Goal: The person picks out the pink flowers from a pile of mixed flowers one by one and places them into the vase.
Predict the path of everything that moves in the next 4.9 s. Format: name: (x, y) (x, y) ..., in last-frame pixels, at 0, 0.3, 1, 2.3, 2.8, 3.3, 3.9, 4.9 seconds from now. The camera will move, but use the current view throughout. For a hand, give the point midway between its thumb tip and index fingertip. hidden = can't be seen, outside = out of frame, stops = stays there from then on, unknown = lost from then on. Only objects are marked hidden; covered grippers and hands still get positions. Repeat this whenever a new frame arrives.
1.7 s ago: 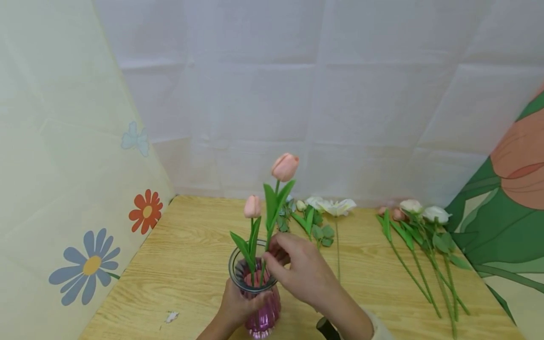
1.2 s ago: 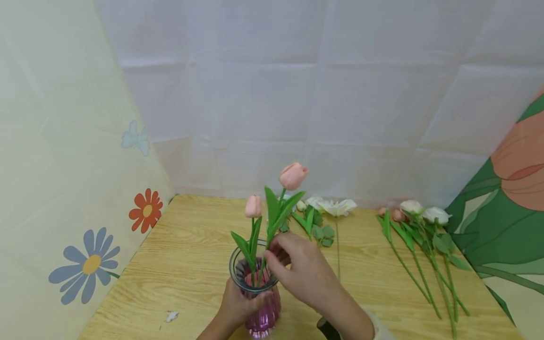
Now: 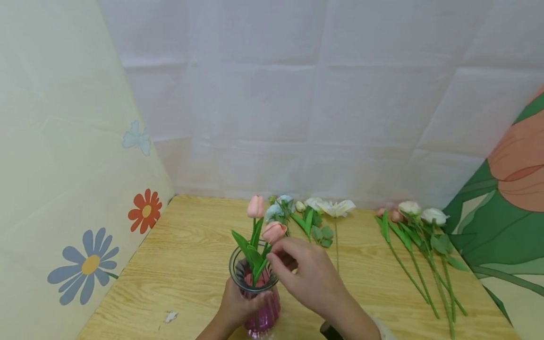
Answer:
right hand: (281, 260) (285, 259) (298, 256) (316, 250) (323, 248) (332, 245) (345, 245) (369, 247)

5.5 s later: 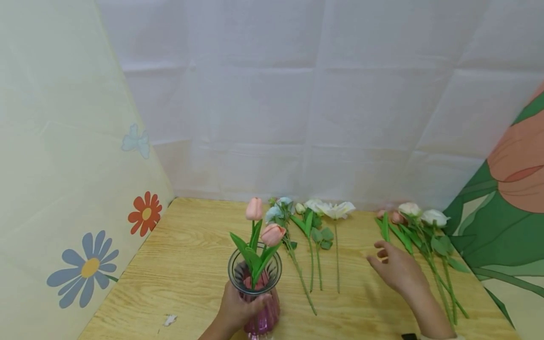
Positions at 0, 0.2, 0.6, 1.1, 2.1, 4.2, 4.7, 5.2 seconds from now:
right hand: (381, 250) (386, 251) (394, 254) (401, 256) (410, 259) unknown

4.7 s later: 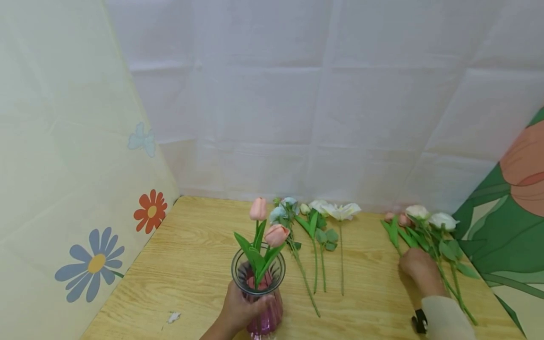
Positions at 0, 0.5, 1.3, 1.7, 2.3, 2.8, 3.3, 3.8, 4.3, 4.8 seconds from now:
pink tulip: hidden (399, 248) (401, 235) (401, 228) (406, 217) (411, 212) (412, 209) (414, 208) (414, 209) (408, 210)

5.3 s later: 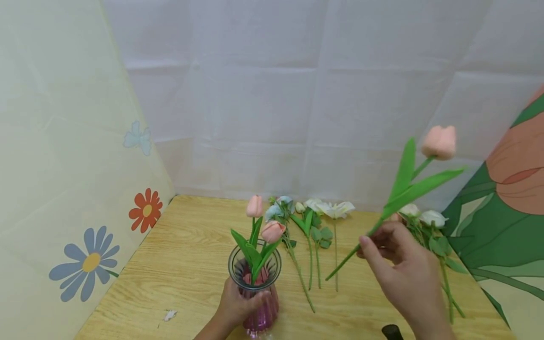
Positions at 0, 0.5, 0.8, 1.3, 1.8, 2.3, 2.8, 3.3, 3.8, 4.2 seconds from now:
pink tulip: (389, 208) (375, 208) (366, 208) (352, 208) (334, 210) (314, 210) (296, 216) (279, 228) (267, 237) (257, 239)
right hand: (374, 239) (358, 238) (350, 239) (334, 241) (315, 243) (301, 242) (284, 249) (271, 256) (263, 266) (257, 268)

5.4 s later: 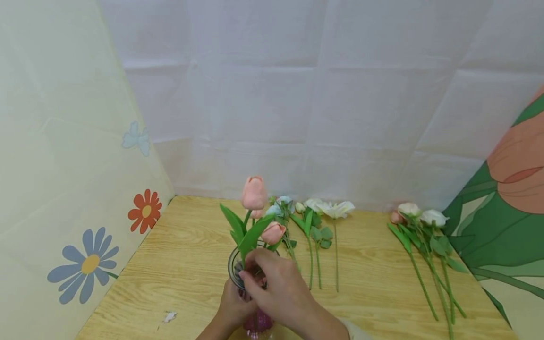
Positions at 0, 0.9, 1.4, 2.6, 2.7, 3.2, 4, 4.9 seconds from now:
pink tulip: (246, 242) (243, 253) (238, 269) (247, 266) stops
right hand: (254, 273) (255, 273) (254, 273) (292, 262) (296, 262) (313, 262) (343, 261) (383, 255)

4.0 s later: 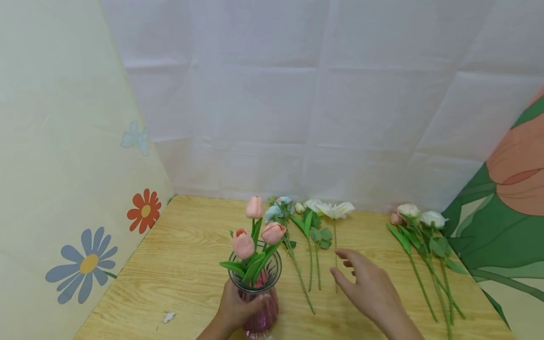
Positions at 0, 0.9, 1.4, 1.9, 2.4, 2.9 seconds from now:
right hand: (343, 262) (383, 256) (398, 254) (412, 253) (421, 256) (429, 260)

